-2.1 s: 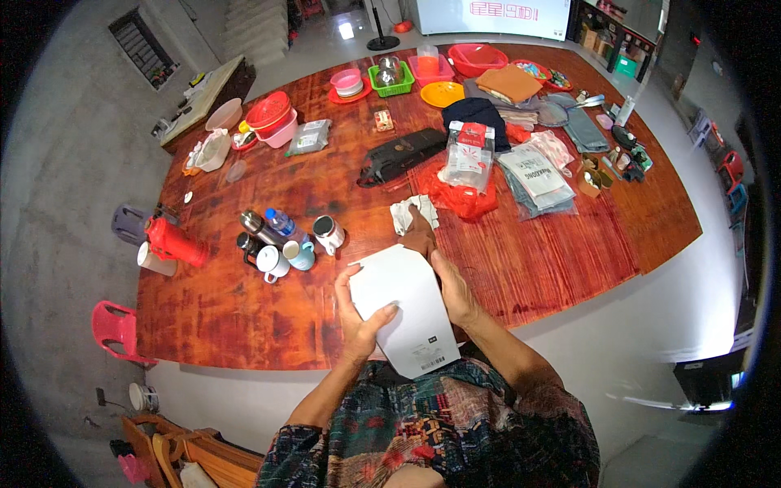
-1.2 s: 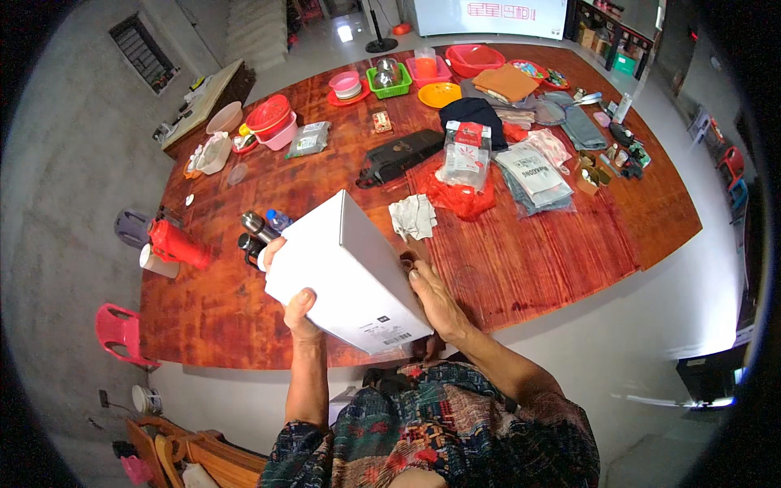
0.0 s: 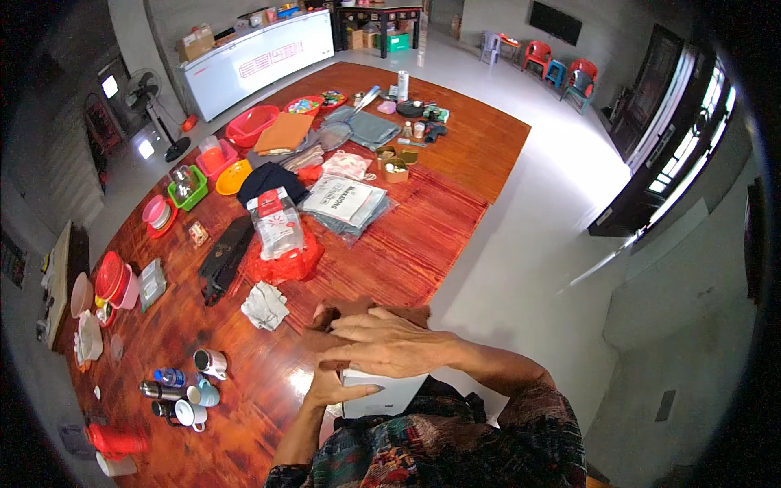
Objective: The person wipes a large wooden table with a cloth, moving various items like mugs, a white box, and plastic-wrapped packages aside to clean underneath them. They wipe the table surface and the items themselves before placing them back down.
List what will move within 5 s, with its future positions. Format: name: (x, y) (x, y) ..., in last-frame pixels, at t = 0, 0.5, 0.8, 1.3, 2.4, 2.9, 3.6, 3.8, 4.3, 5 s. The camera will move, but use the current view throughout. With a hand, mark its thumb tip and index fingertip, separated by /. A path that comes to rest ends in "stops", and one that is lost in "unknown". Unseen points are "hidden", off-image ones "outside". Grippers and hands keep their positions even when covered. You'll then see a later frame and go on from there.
white cardboard box: (386, 390) (402, 353) (378, 353) (363, 344) (352, 367) (393, 386) (391, 401) (366, 375) (310, 349) (320, 382)
brown cloth: (342, 316) (381, 305) (362, 299) (403, 348) hidden (344, 343) (343, 329) (343, 325) (343, 315) hidden
left hand: (374, 397)/(353, 330) (395, 378)/(346, 291) (369, 372)/(337, 309) (393, 382)/(322, 334) (365, 408)/(311, 358) (383, 427)/(365, 367) (390, 431)/(358, 380) (377, 417)/(326, 364) (323, 374)/(261, 340) (306, 416)/(251, 354)
right hand: (356, 368)/(331, 356) (395, 306)/(377, 301) (388, 299)/(368, 308) (380, 311)/(366, 319) (355, 316)/(340, 332) (373, 332)/(342, 339) (391, 353)/(376, 362) (404, 356)/(389, 365) (356, 331)/(346, 303) (347, 355)/(338, 369)

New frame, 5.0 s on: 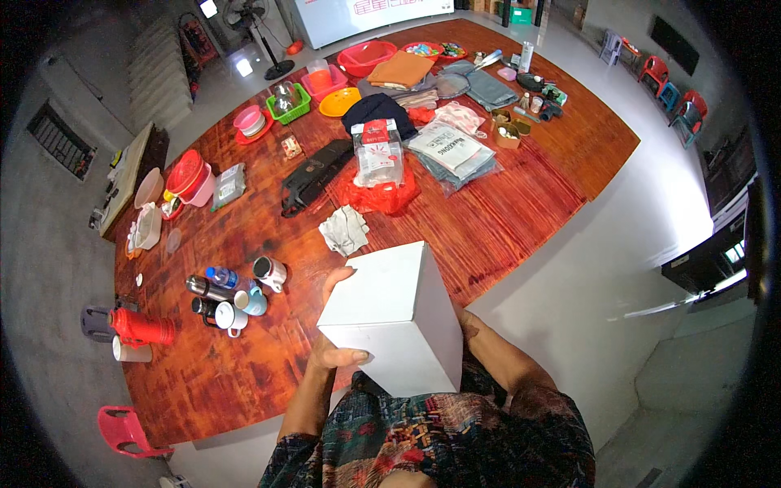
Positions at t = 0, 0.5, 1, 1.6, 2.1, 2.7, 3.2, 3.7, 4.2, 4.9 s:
white cardboard box: (395, 317) (413, 308) (377, 296) (362, 297) (371, 316) (375, 325) (350, 289) (351, 276) (380, 272) (417, 304)
brown cloth: hidden hidden (445, 260) (418, 250) (414, 245) (452, 342) (412, 255) (423, 282) (440, 284) (442, 271)
left hand: (369, 349)/(329, 268) (431, 374)/(333, 283) (369, 328)/(331, 267) (357, 346)/(319, 261) (348, 355)/(317, 264) (328, 346)/(311, 282) (326, 319)/(287, 254) (346, 303)/(284, 262) (387, 330)/(336, 290) (427, 334)/(394, 255)
right hand: (420, 299)/(404, 312) (449, 297)/(430, 301) (437, 351)/(433, 279) (415, 334)/(409, 267) (435, 247)/(402, 245) (428, 291)/(401, 292) (417, 259)/(407, 246) (426, 285)/(418, 270) (440, 254)/(415, 261) (426, 253)/(414, 263)

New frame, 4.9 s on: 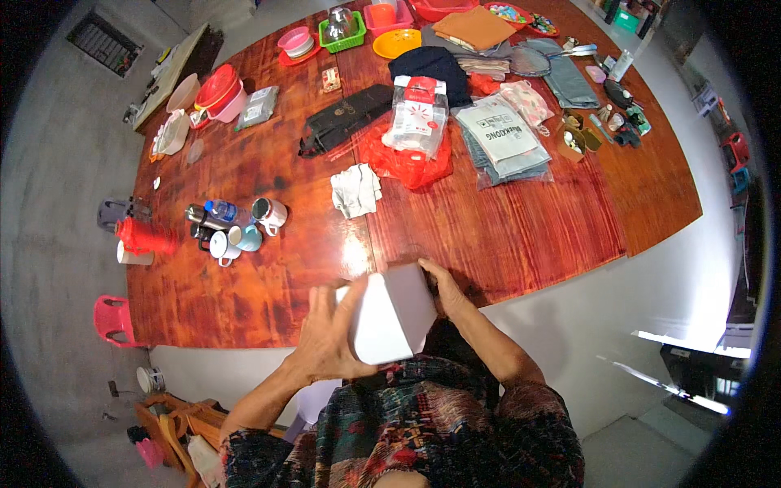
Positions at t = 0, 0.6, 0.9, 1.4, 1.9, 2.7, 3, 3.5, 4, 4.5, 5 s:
white cardboard box: (387, 314) (380, 269) (345, 258) (319, 237) (301, 187) (297, 175) stops
brown cloth: (432, 283) (392, 240) (452, 239) (430, 239) (436, 213) (421, 210) (367, 256) (335, 273) stops
white rag: (356, 190) (356, 190) (356, 190) (356, 190) (356, 190) (356, 190) (356, 190) (356, 190) (360, 234) (407, 209) (349, 172)
left hand: (371, 365)/(362, 277) (390, 299)/(346, 252) (357, 273)/(303, 258) (326, 242)/(278, 237) (306, 188)/(264, 184) (341, 284)/(308, 277) (349, 290)/(313, 285) (353, 277)/(324, 259) (349, 276)/(325, 262) stops
right hand: (421, 260)/(407, 260) (408, 262)/(401, 254) (453, 240)/(452, 227) (428, 261)/(417, 244) (437, 225)/(438, 205) (420, 223)/(420, 209) (363, 270)/(354, 256) (341, 221)/(336, 199) (359, 253)/(351, 238) (409, 229)/(409, 214) (349, 192)/(347, 186)

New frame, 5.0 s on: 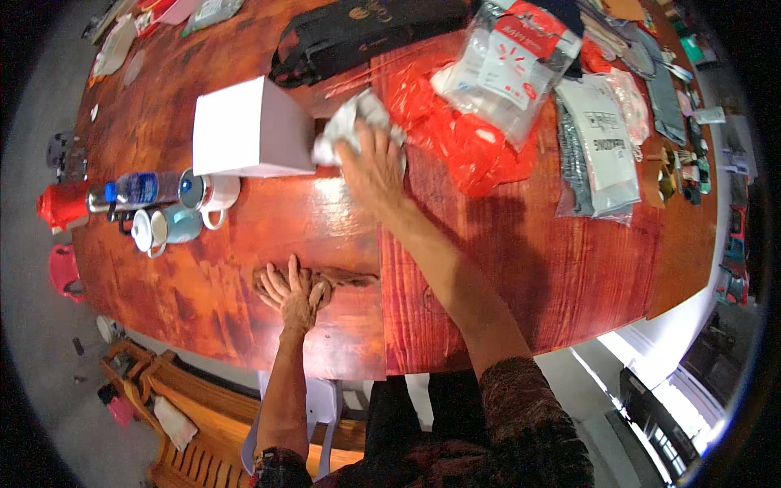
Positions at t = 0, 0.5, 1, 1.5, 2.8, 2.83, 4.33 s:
brown cloth: (307, 284) (316, 298) (350, 312) (246, 255) (295, 351) (301, 354) (422, 311)
left hand: (327, 283)/(290, 256) (344, 315)/(277, 273) (293, 339)/(237, 329) (306, 342)/(246, 328) (263, 328)/(243, 321) (263, 328)/(243, 321) (288, 340)/(238, 325)
right hand: (351, 163)/(348, 153) (308, 293)/(287, 274) (357, 322)/(354, 303) (257, 275)/(241, 261) (281, 355)/(271, 340) (284, 359)/(272, 345) (428, 325)/(433, 311)

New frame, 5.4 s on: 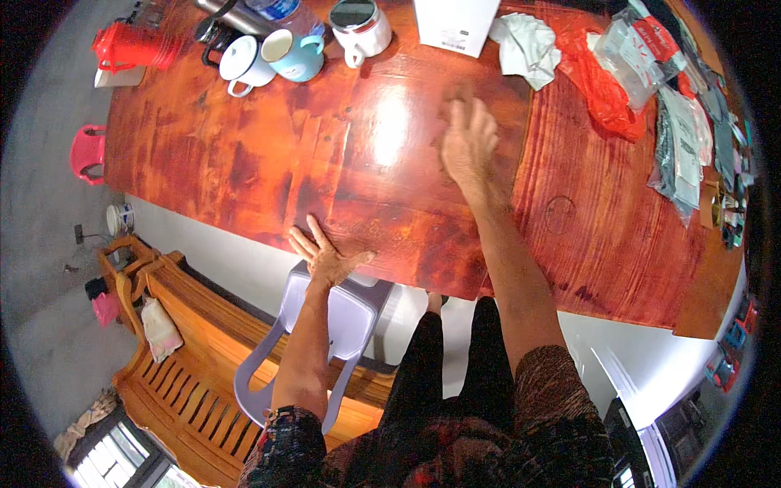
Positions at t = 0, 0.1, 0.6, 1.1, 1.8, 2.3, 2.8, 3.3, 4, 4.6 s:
brown cloth: (460, 107) (399, 128) (438, 270) (562, 257) (626, 238) (613, 231) (650, 309) (581, 266) (664, 269) (671, 257)
left hand: (371, 260)/(303, 222) (370, 260)/(302, 222) (359, 255)/(297, 215) (446, 245)/(428, 199) (542, 284)/(541, 205) (535, 283)/(536, 203) (532, 280)/(536, 200) (539, 278)/(543, 202) (554, 252)/(545, 201) (645, 155)/(628, 149)
right hand: (443, 133)/(446, 110) (402, 155)/(400, 132) (453, 283)/(451, 266) (555, 279)/(559, 267) (620, 255)/(623, 251) (610, 236)/(614, 227) (651, 302)/(656, 306) (570, 274)/(585, 260) (655, 281)/(661, 272) (662, 269)/(673, 255)

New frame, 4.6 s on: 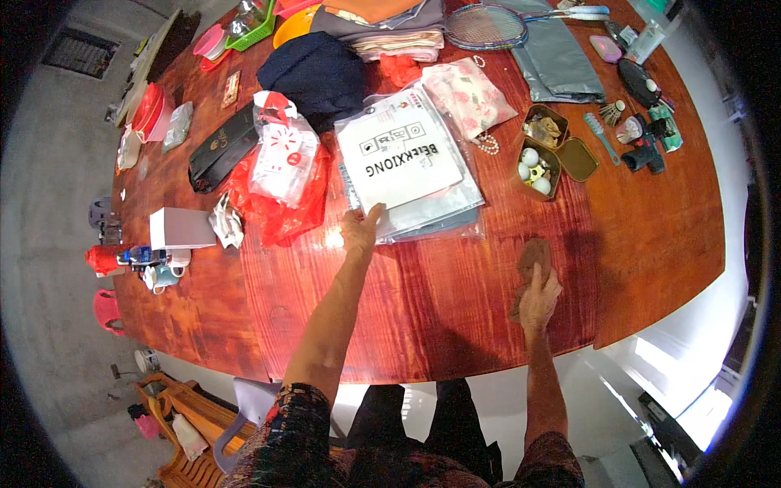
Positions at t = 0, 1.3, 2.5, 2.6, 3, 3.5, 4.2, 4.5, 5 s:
brown cloth: (533, 266) (351, 344) (356, 281) (381, 265) (414, 277) (351, 304) (365, 324) (414, 276) (379, 338)
white plastic-wrapped package with black lettering: (403, 159) (371, 320) stops
left hand: (376, 206)/(365, 211) (332, 339)/(325, 343) (360, 346)/(344, 322) (360, 346)/(344, 322) (363, 346)/(344, 321) (365, 346)/(344, 321) (367, 348)/(344, 321) (366, 345)/(343, 318) (360, 347)/(336, 322)
right hand: (527, 287)/(534, 263) (351, 352)/(340, 341) (349, 290)/(343, 274) (379, 280)/(377, 264) (404, 293)/(404, 278) (352, 314)/(342, 298) (368, 331)/(350, 315) (414, 284)/(411, 271) (378, 356)/(371, 338)

